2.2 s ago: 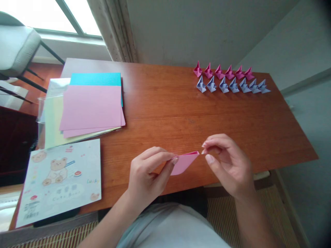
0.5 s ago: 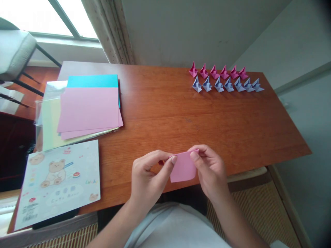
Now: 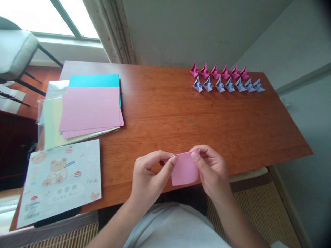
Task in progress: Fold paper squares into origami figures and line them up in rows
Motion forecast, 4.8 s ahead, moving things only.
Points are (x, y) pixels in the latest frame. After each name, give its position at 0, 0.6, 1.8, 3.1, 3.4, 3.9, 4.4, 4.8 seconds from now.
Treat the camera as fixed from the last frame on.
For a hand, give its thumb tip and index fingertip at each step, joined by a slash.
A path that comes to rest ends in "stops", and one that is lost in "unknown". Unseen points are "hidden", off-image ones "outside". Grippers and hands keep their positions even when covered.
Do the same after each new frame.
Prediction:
folded pink paper square: (185, 168) (184, 170) (181, 163) (173, 152) (176, 156) (182, 162) (180, 161) (177, 157)
left hand: (177, 158)/(176, 166) (176, 158)/(175, 165) (171, 155)/(171, 160) (163, 144)/(163, 147) (166, 146)/(167, 151) (172, 153)/(173, 160) (169, 152)/(170, 160) (165, 150)/(167, 156)
right hand: (193, 153)/(190, 155) (193, 153)/(191, 157) (190, 147)/(187, 158) (184, 151)/(183, 157) (192, 145)/(186, 154) (191, 143)/(187, 149) (188, 146)/(186, 153) (188, 148)/(186, 155)

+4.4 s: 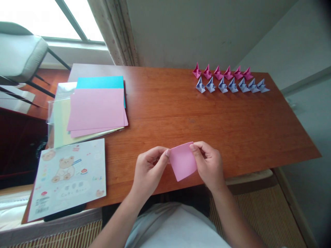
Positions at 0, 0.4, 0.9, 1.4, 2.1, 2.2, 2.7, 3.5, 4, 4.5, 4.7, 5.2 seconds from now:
folded pink paper square: (183, 161) (180, 156) (181, 159) (182, 162) (183, 165) (182, 164) (180, 166) (174, 180) (174, 180) (174, 169) (175, 163) (178, 154)
left hand: (172, 152)/(173, 160) (168, 149)/(170, 156) (163, 148)/(168, 153) (167, 152)/(169, 156) (168, 154)/(170, 154) (168, 154)/(169, 154) (164, 154)/(167, 154) (173, 160)/(177, 161) (175, 157)/(176, 162) (169, 150)/(171, 153) (169, 151)/(173, 151) (168, 153)/(174, 145)
right hand: (191, 146)/(188, 154) (190, 148)/(189, 155) (191, 149)/(189, 157) (191, 149)/(191, 158) (190, 151)/(190, 160) (190, 151)/(190, 160) (188, 153)/(187, 162) (180, 164)/(181, 171) (179, 163)/(180, 171) (168, 193)/(171, 155) (187, 164)/(180, 157) (187, 148)/(186, 146)

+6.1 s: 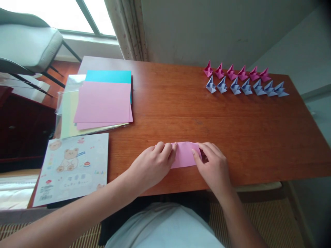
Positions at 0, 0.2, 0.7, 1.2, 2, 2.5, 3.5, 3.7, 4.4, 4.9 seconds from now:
left hand: (168, 157)/(175, 144) (168, 157)/(175, 145) (168, 157)/(176, 145) (167, 157)/(175, 146) (168, 156)/(176, 145) (166, 156)/(175, 145) (167, 156)/(175, 145) (167, 156)/(175, 144) (167, 156)/(175, 144) (173, 168)/(179, 158)
right hand: (195, 150)/(194, 148) (195, 150)/(193, 147) (196, 151)/(191, 145) (193, 166)/(184, 160) (191, 167)/(182, 164) stops

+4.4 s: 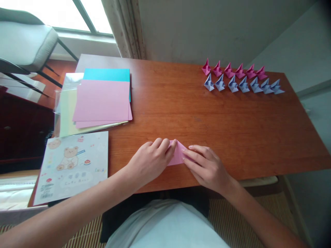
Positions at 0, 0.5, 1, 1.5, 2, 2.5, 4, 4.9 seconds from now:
left hand: (167, 153)/(174, 142) (173, 165)/(179, 155) (173, 165)/(180, 156) (174, 170)/(177, 158) (174, 171)/(178, 155) (174, 169)/(178, 155) (173, 168)/(178, 157) (178, 152)/(179, 150)
right hand: (190, 164)/(182, 161) (190, 164)/(182, 160) (190, 164)/(181, 159) (190, 154)/(183, 152) (181, 139)/(185, 142) (180, 138)/(184, 140) (205, 161)/(210, 161) (180, 170)/(179, 179)

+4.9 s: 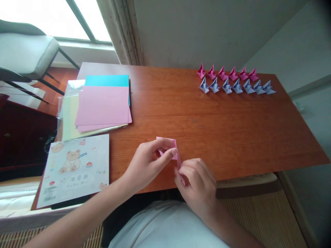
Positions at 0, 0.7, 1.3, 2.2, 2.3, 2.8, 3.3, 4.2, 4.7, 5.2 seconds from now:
folded pink paper square: (174, 152) (174, 159) (178, 150) stops
left hand: (176, 151)/(177, 150) (173, 152)/(177, 152) (166, 148)/(173, 142) (168, 151)/(171, 144) (168, 151)/(170, 143) (167, 152)/(172, 141) (166, 152)/(172, 141) (166, 151)/(172, 141) (166, 151)/(172, 142) (169, 159)/(176, 150)
right hand: (178, 169)/(178, 178) (183, 171)/(180, 164) (193, 142)/(192, 136) (193, 144)/(190, 133) (192, 144)/(190, 133) (192, 146)/(188, 142) (188, 161)/(181, 157) (188, 163)/(179, 159) stops

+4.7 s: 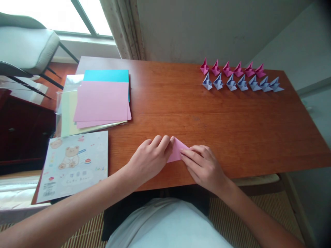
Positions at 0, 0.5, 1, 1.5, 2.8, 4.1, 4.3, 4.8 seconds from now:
folded pink paper square: (176, 150) (178, 149) (179, 149) (180, 150) (180, 150) (183, 148) (178, 150) (176, 149)
left hand: (166, 149)/(172, 140) (168, 158)/(176, 149) (170, 157)/(177, 149) (168, 159)/(177, 150) (167, 160)/(177, 150) (186, 159)/(186, 137) (184, 158)/(181, 134) (183, 155)/(181, 137)
right hand: (188, 161)/(179, 156) (188, 162)/(177, 156) (188, 161)/(177, 157) (180, 138)/(181, 140) (202, 153)/(209, 155) (197, 148)/(199, 134) (194, 152)/(196, 135) (178, 162)/(183, 137)

